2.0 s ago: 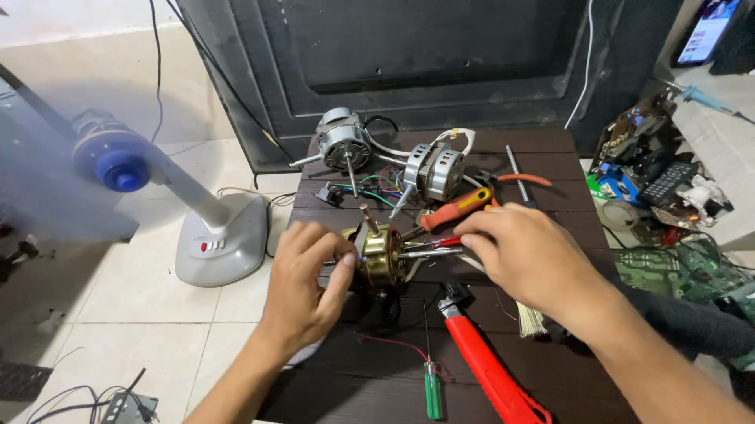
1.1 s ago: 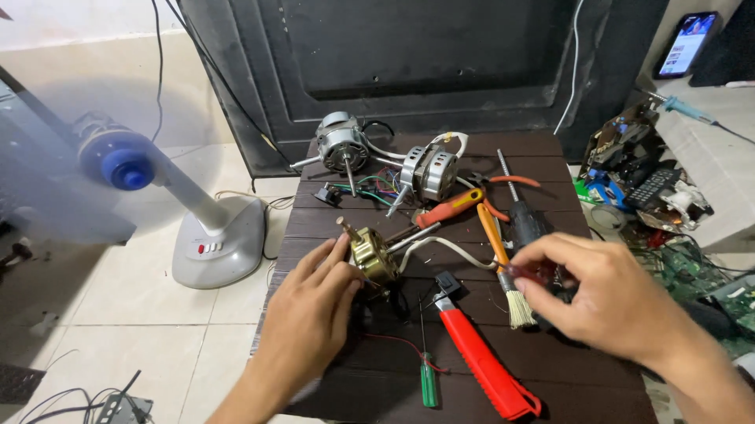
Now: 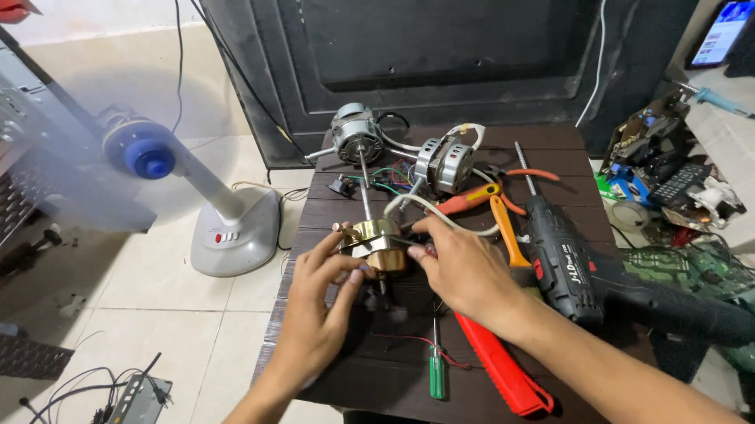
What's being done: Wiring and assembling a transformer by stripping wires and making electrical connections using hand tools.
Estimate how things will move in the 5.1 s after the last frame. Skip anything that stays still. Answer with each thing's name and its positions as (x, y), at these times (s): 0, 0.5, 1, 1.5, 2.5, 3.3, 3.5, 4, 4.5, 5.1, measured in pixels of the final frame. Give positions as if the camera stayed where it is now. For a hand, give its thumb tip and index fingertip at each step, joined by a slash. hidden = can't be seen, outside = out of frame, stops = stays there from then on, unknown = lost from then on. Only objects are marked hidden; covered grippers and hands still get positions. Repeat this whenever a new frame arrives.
brass-coloured fan motor: (377, 246) (393, 262) (399, 260) (394, 262) (389, 260) (391, 258) (389, 260) (368, 251) stops
red-handled screwdriver: (422, 246) (455, 259) (454, 272) (452, 277) (435, 272) (446, 267) (463, 272) (449, 268) (454, 280) (460, 291)
left hand: (360, 278)/(368, 273) (343, 268)/(354, 258) (376, 228)/(384, 221) (355, 226)/(367, 240) (347, 223)/(362, 238) (350, 220)/(364, 235) (352, 221)/(367, 235) (345, 221)/(353, 226) (340, 231)/(345, 226) (343, 232)/(345, 233)
right hand: (417, 251)/(420, 231) (465, 273)/(458, 273) (466, 283)/(460, 297) (469, 287)/(458, 303) (449, 292)/(444, 263) (464, 274)/(438, 273) (457, 282)/(443, 263) (451, 282)/(437, 259) (450, 292)/(441, 267) (458, 302)/(448, 277)

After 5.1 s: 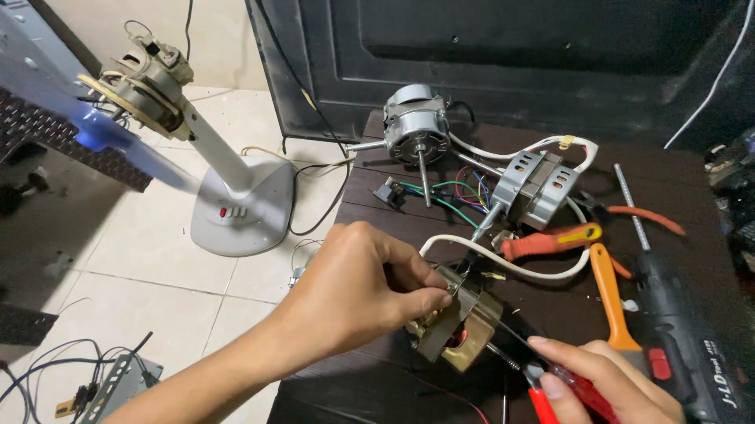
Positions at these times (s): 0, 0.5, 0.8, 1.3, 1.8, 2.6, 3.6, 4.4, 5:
red-handled screwdriver: (557, 371) (557, 373) (559, 373) (554, 372) (558, 371) (561, 362) (563, 364) (568, 365) (544, 357)
left hand: (434, 299)/(433, 295) (444, 299)/(443, 295) (440, 301)/(439, 297) (427, 308)/(444, 294) (433, 309)/(450, 283) (430, 306)/(440, 293) (438, 308)/(435, 301) (439, 310)/(450, 305) (436, 312)/(444, 308)
right hand: (551, 383)/(541, 347) (550, 390)/(540, 349) (550, 387)/(539, 348) (546, 388)/(536, 349) (548, 379)/(565, 356) (552, 370)/(558, 343) (553, 372)/(556, 345) (571, 382)/(579, 360) (574, 376)/(554, 361)

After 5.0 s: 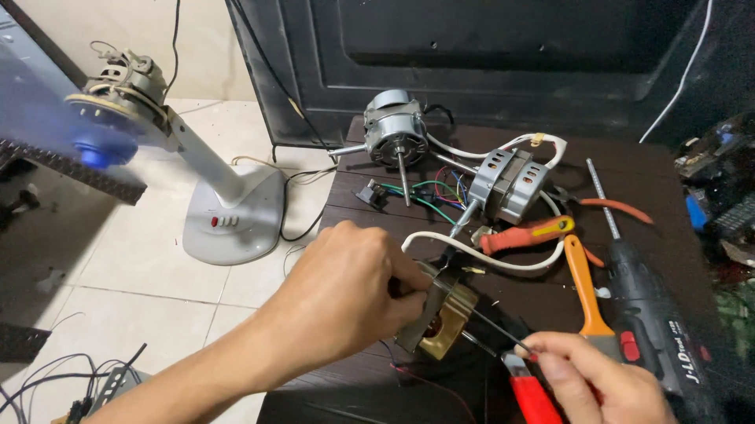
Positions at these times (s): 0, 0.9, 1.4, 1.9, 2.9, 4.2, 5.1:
brass-coloured fan motor: (438, 316) (452, 315) (453, 321) (453, 318) (449, 321) (470, 352) (470, 352)
red-handled screwdriver: (523, 347) (503, 336) (491, 334) (486, 315) (553, 351) (453, 405) (537, 402)
small green-handled screwdriver: (483, 406) (483, 406) (483, 406) (483, 406) (483, 406) outside outside
left hand: (409, 303)/(417, 299) (421, 312)/(429, 313) (422, 313)/(429, 305) (468, 379)/(438, 292) (422, 377)/(387, 300) (370, 326)/(383, 321) outside/(443, 354)
right hand: (551, 364)/(533, 350) (532, 358)/(521, 336) (515, 346)/(493, 367) (503, 321)/(529, 347) (549, 375)/(568, 388) (431, 423)/(429, 420) outside

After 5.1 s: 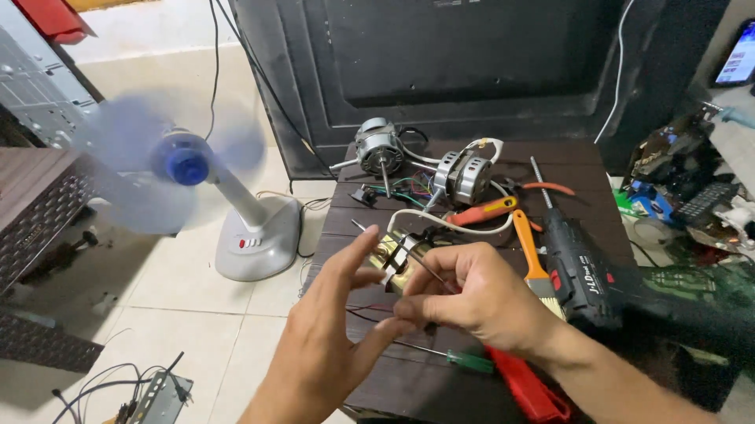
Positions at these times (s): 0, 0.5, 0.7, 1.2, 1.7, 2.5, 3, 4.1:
brass-coloured fan motor: (401, 261) (401, 261) (409, 266) (426, 264) (436, 263) (438, 265) (430, 268) (418, 266)
red-handled screwdriver: (446, 284) (463, 271) (470, 267) (483, 257) (499, 288) (489, 288) (475, 296) (448, 309)
left hand: (402, 328)/(370, 235) (374, 304)/(374, 271) (372, 290)/(371, 303) (408, 304)/(412, 290) (427, 306)/(428, 292) (434, 304)/(437, 290) (423, 306)/(423, 294) (397, 309)/(396, 300)
right hand: (406, 313)/(408, 305) (391, 294)/(416, 232) (416, 293)/(423, 238) (466, 287)/(442, 232) (517, 303)/(507, 288) (518, 292)/(502, 288) (498, 301)/(485, 299) (467, 322)/(455, 301)

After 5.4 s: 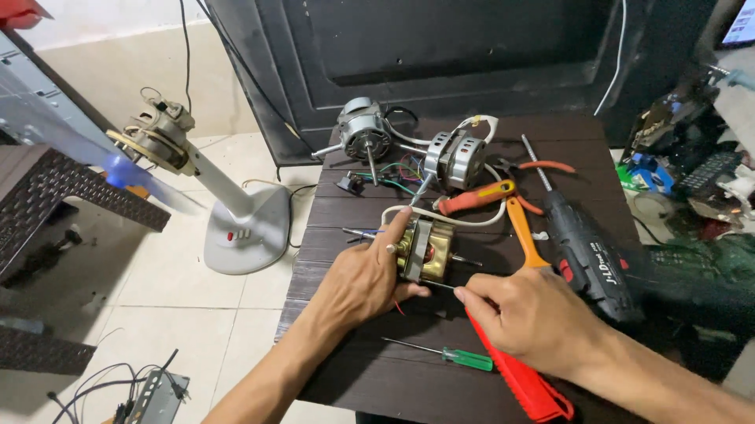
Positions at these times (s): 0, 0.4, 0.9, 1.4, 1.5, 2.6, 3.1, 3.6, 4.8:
brass-coloured fan motor: (422, 250) (416, 254) (398, 258) (397, 256) (396, 257) stops
red-handled screwdriver: (453, 287) (467, 292) (455, 289) (469, 289) stops
left hand: (426, 292)/(402, 209) (428, 294)/(397, 217) (415, 303)/(371, 218) (379, 296)/(375, 229) (375, 293)/(373, 230) (377, 312)/(339, 273) (362, 318)/(366, 315) (374, 313)/(371, 299) (369, 304)/(371, 306)
right hand: (468, 298)/(486, 318) (473, 300)/(481, 303) (462, 297)/(457, 287) (485, 308)/(473, 297) (489, 306)/(471, 287) (484, 299)/(473, 289) (483, 300)/(473, 291) (481, 301)/(473, 288) (477, 302)/(474, 292)

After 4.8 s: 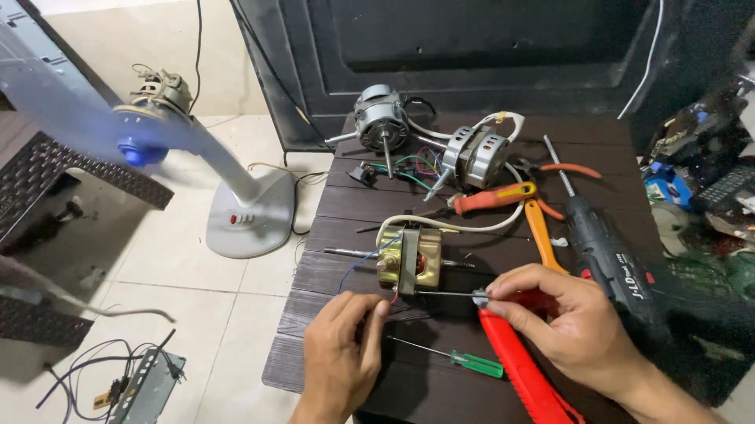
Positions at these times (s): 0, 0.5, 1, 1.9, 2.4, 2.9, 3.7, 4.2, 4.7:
red-handled screwdriver: (488, 296) (489, 296) (488, 297) (487, 299) (481, 312) (480, 310) (481, 309) (478, 330) (478, 327)
left hand: (383, 306)/(386, 308) (390, 312)/(385, 293) (384, 304)/(383, 297) (386, 305)/(383, 289) stops
right hand: (499, 312)/(497, 301) (505, 314)/(494, 297) (504, 313)/(493, 296) (503, 313)/(493, 297) (497, 328)/(488, 305) (494, 326)/(486, 301) (503, 332)/(495, 293) (485, 346)/(495, 330) (480, 346)/(479, 321)

